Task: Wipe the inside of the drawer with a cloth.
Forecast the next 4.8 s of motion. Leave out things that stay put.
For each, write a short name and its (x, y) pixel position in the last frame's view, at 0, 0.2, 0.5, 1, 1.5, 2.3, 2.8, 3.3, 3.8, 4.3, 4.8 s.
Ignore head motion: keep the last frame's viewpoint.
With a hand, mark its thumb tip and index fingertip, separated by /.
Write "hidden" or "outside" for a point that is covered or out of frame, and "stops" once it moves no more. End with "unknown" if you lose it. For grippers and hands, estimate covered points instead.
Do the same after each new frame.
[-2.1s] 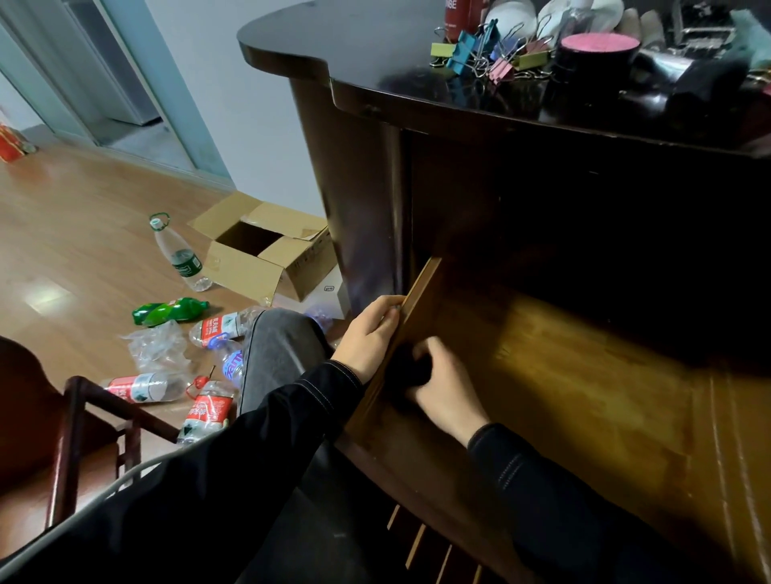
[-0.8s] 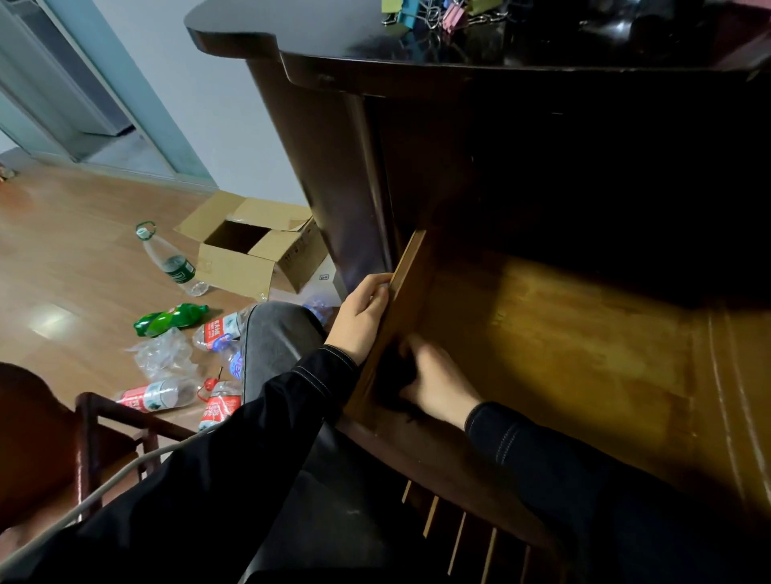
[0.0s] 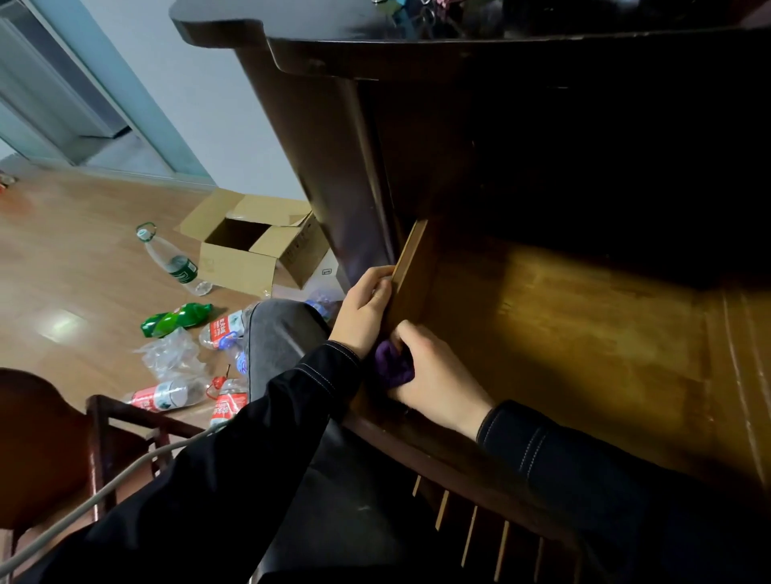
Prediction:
purple cloth: (393, 365) (393, 380) (391, 392) (383, 384) (405, 389) (397, 391) (446, 362) (414, 400) (412, 403) (399, 402) (411, 408)
left hand: (386, 278)/(401, 272) (386, 278)/(401, 272) (387, 279)/(401, 273) (389, 277)/(403, 271) (385, 280)/(399, 273) (385, 279)/(398, 272) (408, 263)/(412, 236) (415, 266)/(415, 235) (421, 271)/(416, 236) stops
right hand: (387, 387)/(390, 353) (394, 396)/(389, 358) (398, 410)/(390, 375) (374, 406)/(381, 374) (402, 398)/(394, 374) (371, 403)/(380, 384) (424, 369)/(426, 344) (391, 412)/(384, 398) (387, 416)/(382, 404) (385, 412)/(377, 395) (401, 419)/(384, 413)

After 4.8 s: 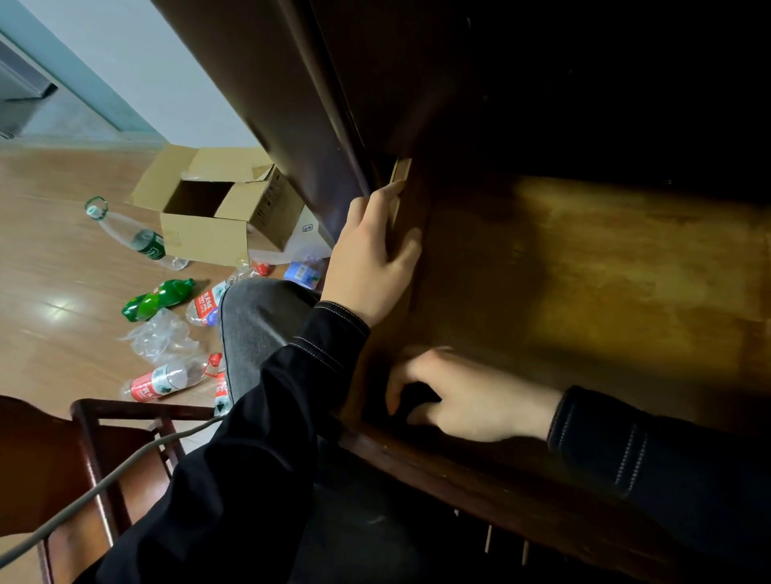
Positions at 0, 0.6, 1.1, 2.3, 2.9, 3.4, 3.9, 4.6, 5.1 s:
purple cloth: (417, 401) (419, 399) (475, 382) (458, 420) (435, 424) (457, 427) (461, 424) (474, 429) (474, 425)
left hand: (413, 230)/(400, 180) (414, 232)/(401, 180) (473, 294)/(503, 270) (484, 300)/(506, 269) (487, 292)/(502, 271) stops
right hand: (407, 415)/(386, 411) (406, 415)/(388, 408) (474, 397)/(457, 359) (453, 431)/(419, 425) (433, 429)/(396, 420) (461, 440)/(426, 445) (445, 446)/(410, 438) (470, 434)/(440, 437) (472, 435)/(443, 435)

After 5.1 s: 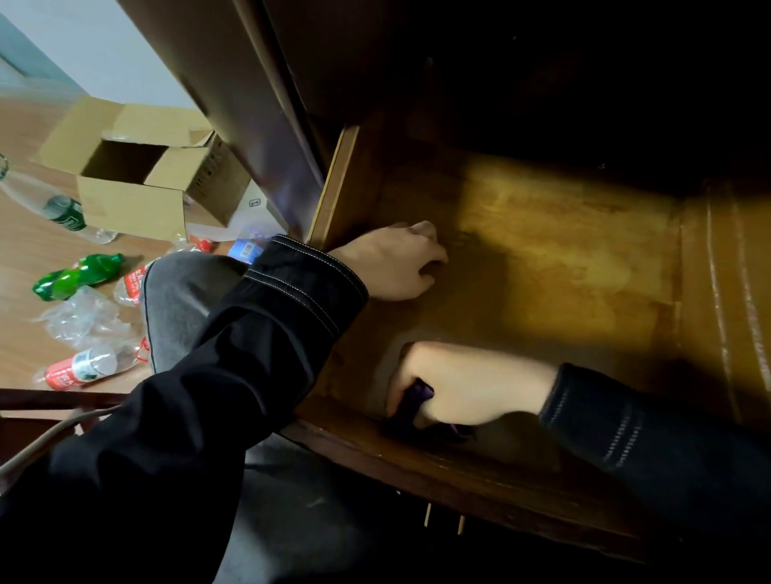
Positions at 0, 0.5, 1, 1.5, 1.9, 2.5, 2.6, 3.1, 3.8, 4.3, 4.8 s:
purple cloth: (414, 405) (419, 415) (395, 398) (435, 409) (436, 411) (423, 406) (426, 406) (457, 421) (453, 422) (465, 425) (466, 430)
right hand: (412, 414)/(384, 416) (421, 429)/(383, 432) (403, 413)/(370, 412) (433, 413)/(405, 417) (432, 424)/(404, 419) (414, 418)/(394, 406) (422, 420)/(404, 408) (456, 428)/(432, 420) (447, 435)/(423, 422) (463, 452)/(430, 438) (466, 453)/(437, 436)

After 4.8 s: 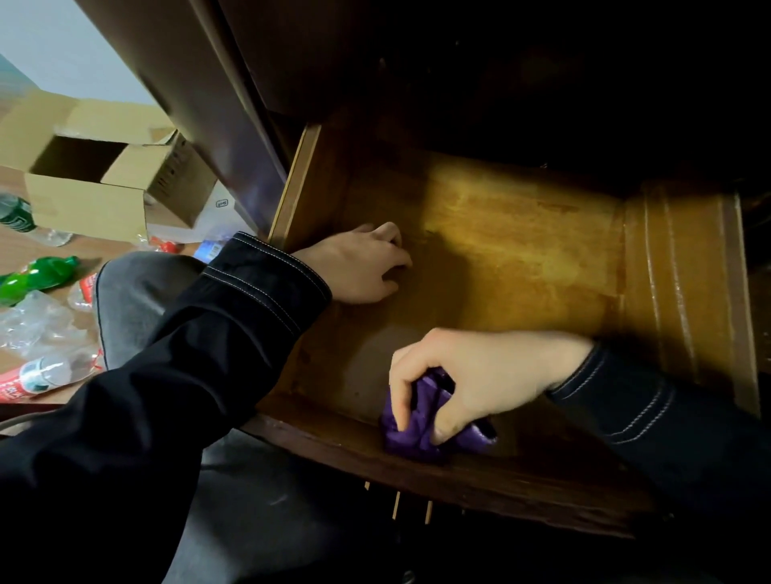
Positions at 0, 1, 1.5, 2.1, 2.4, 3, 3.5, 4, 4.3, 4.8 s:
purple cloth: (426, 418) (437, 423) (438, 418) (482, 291) (462, 296) (446, 424) (438, 421) (439, 420) (443, 421) (455, 427)
left hand: (401, 282)/(416, 260) (401, 284)/(416, 263) (400, 284)/(415, 264) (459, 244)/(459, 242) (456, 278)/(439, 264) (451, 440)/(482, 423) (452, 436)/(472, 437) (456, 439)/(467, 433) (458, 440)/(468, 434) (471, 442)/(489, 450)
right hand: (426, 440)/(398, 424) (438, 452)/(410, 433) (442, 442)/(416, 430) (493, 270)/(450, 266) (477, 277)/(467, 238) (506, 296)/(497, 300) (501, 300)/(493, 308) (498, 302)/(492, 311) (500, 301)/(493, 310) (503, 297)/(496, 308)

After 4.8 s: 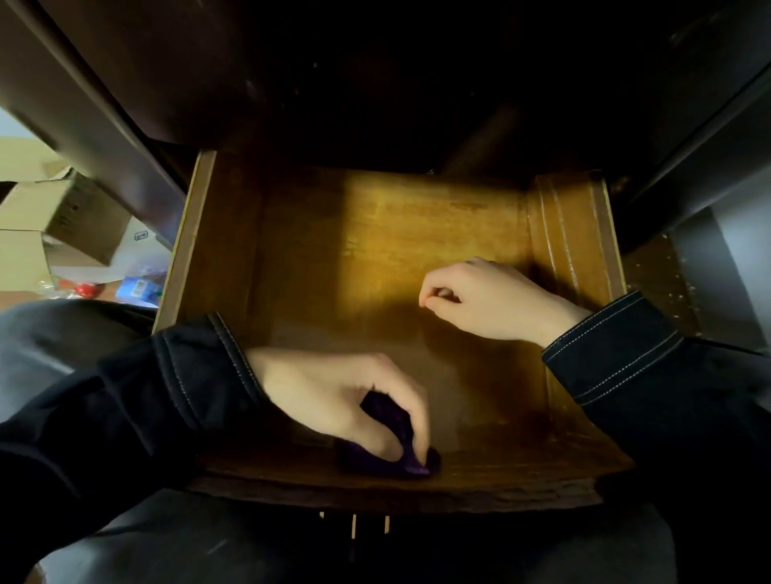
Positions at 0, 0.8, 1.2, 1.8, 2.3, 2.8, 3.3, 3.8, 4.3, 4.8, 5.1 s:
purple cloth: (387, 432) (407, 432) (405, 432) (416, 434) (430, 435) (413, 438) (445, 437) (449, 434) (470, 431) (471, 431) (483, 432)
left hand: (403, 444)/(422, 449) (418, 448)/(443, 435) (424, 447)/(437, 449) (438, 448)/(442, 448) (455, 451)/(461, 453) (449, 406)/(449, 409) (466, 450)/(480, 451) (468, 447)/(474, 449) (497, 451)/(505, 445) (496, 446)/(498, 444) (508, 446)/(512, 442)
right hand: (425, 296)/(422, 307) (429, 292)/(425, 305) (428, 294)/(424, 306) (428, 293)/(423, 303) (430, 290)/(424, 302) (450, 272)/(440, 280) (512, 251)/(502, 258) (511, 248)/(501, 256) (511, 248)/(500, 253) stops

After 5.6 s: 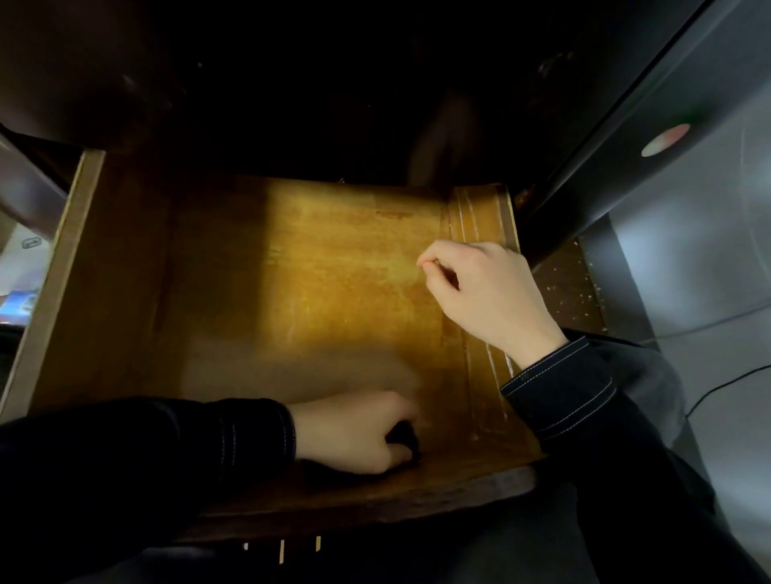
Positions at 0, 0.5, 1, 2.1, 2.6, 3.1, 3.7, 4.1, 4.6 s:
purple cloth: (400, 442) (421, 436) (423, 435) (440, 431) (477, 422) (486, 426) (391, 436) (461, 425) (459, 422)
left hand: (414, 452)/(414, 448) (443, 451)/(454, 446) (441, 445)/(458, 437) (459, 441)/(468, 430) (505, 447)/(490, 424) (517, 447)/(511, 430) (419, 459)/(427, 447) (480, 435)/(486, 425) (464, 425)/(465, 394)

